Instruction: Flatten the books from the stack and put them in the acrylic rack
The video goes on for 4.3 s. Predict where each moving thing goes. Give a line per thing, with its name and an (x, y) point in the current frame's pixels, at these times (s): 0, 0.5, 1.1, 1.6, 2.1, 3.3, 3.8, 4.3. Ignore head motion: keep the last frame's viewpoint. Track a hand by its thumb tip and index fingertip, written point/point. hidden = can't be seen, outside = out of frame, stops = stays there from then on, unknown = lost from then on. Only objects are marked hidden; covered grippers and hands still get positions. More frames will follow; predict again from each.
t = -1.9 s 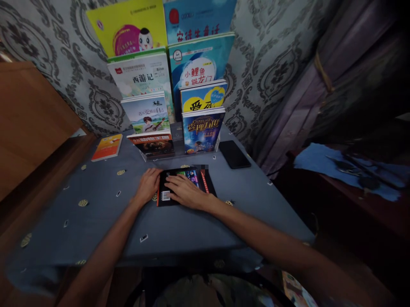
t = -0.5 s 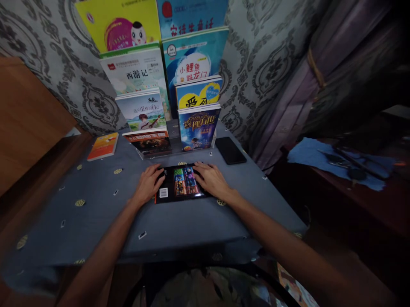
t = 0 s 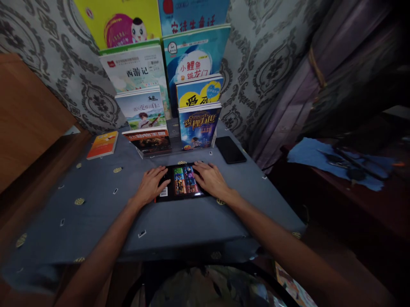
black book with red title band: (182, 182) (182, 181) (180, 181) (178, 184) (178, 182) (175, 177) stops
left hand: (168, 180)/(169, 170) (168, 180)/(168, 170) (164, 177)/(162, 177) (165, 180)/(163, 182) (164, 179)/(164, 178) (182, 169)/(190, 165) (182, 186)/(194, 184) (184, 189)/(196, 188)
right hand: (194, 173)/(190, 168) (201, 180)/(196, 171) (206, 183)/(198, 175) (192, 166)/(187, 164) (201, 162)/(196, 163) (194, 165)/(184, 158) stops

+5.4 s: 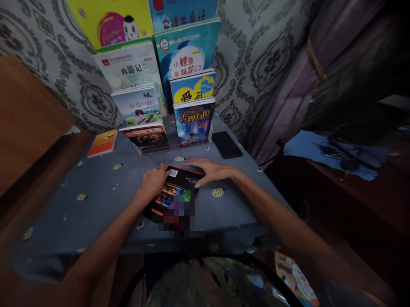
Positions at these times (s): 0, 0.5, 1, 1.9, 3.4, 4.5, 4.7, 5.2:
black book with red title band: (174, 195) (176, 193) (167, 178) (168, 177) (168, 176) (155, 180) stops
left hand: (169, 172)/(162, 170) (169, 172)/(163, 170) (152, 164)/(152, 159) (162, 161)/(163, 157) (181, 177)/(185, 171) (175, 178)/(172, 177) stops
right hand: (194, 187)/(182, 165) (197, 190)/(182, 165) (185, 165)/(182, 153) (181, 165)/(177, 157) (185, 162)/(177, 156) (184, 165)/(174, 163) (184, 165)/(174, 163) (183, 165)/(176, 166)

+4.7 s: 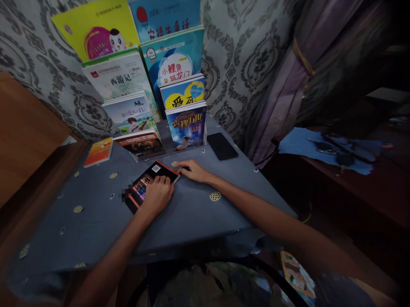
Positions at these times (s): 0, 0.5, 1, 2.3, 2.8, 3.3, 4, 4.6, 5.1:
left hand: (172, 183)/(168, 184) (172, 184)/(169, 184) (153, 187)/(152, 177) (154, 202)/(159, 194) (153, 199)/(157, 193) (136, 178)/(133, 171) (135, 180)/(134, 176) (135, 181)/(138, 172) (131, 179)/(136, 170)
right hand: (180, 170)/(170, 168) (179, 170)/(171, 171) (174, 175)/(169, 175) (165, 181)/(158, 180) (160, 203)/(155, 180) (161, 203)/(154, 180) (162, 186)/(158, 169) (165, 169)/(163, 163) (167, 174)/(160, 165)

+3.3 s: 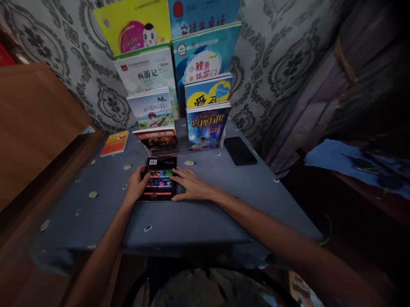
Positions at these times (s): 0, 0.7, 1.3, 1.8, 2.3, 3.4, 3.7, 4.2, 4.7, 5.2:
black book with red title band: (160, 178) (158, 178) (160, 181) (159, 179) (155, 173) (155, 172) (156, 166) (157, 162) (161, 164) (155, 146)
left hand: (149, 172)/(147, 165) (150, 174)/(147, 170) (149, 174)/(152, 166) (145, 172)/(150, 164) (144, 173)/(148, 163) (147, 171)/(150, 166) (148, 166)/(151, 163) (148, 162)/(151, 160) (148, 163)/(148, 156) (143, 146)/(146, 145)
right hand: (172, 200)/(167, 176) (175, 183)/(171, 166) (180, 167)/(178, 160) (180, 172)/(174, 163) (182, 168)/(172, 162) (178, 172)/(167, 164) (177, 166)/(168, 157) (177, 164)/(168, 155) (173, 163)/(169, 151) (175, 144)/(169, 138)

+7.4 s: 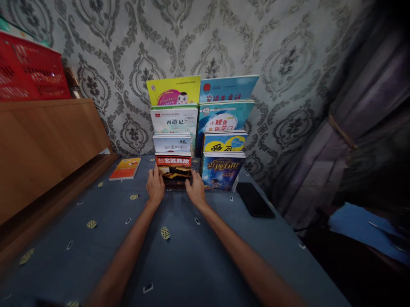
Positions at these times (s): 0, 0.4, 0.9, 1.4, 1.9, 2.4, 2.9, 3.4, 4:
left hand: (160, 174)/(157, 163) (159, 175)/(156, 163) (162, 177)/(159, 167) (164, 179)/(164, 171) (164, 179)/(166, 168) (162, 181)/(167, 167) (160, 171)/(157, 163) stops
right hand: (187, 179)/(187, 168) (187, 180)/(188, 167) (186, 180)/(187, 167) (188, 179)/(187, 168) (188, 179)/(187, 168) (183, 182)/(178, 174) (183, 181)/(187, 168) stops

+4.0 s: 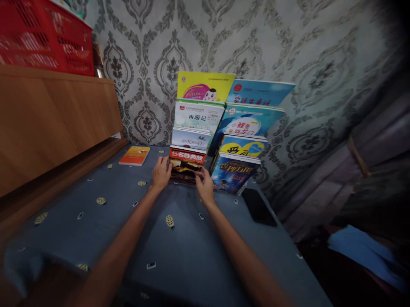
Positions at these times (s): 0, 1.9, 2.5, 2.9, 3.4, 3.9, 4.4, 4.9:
orange and yellow book: (135, 155) (134, 155) (130, 161) (136, 177) (136, 179) (138, 184) (147, 196) (164, 208)
left hand: (169, 164)/(170, 157) (150, 161)/(146, 159) (139, 170)/(140, 166) (150, 178)/(147, 175) (136, 166)/(135, 165) (136, 170)/(135, 169) (142, 180)/(136, 180) (151, 190)/(145, 192)
right hand: (197, 176)/(199, 165) (188, 200)/(183, 195) (187, 200)/(181, 196) (186, 200)/(181, 196) (187, 201)/(180, 196) (186, 200)/(180, 196) (186, 201)/(180, 196) (181, 208)/(172, 204)

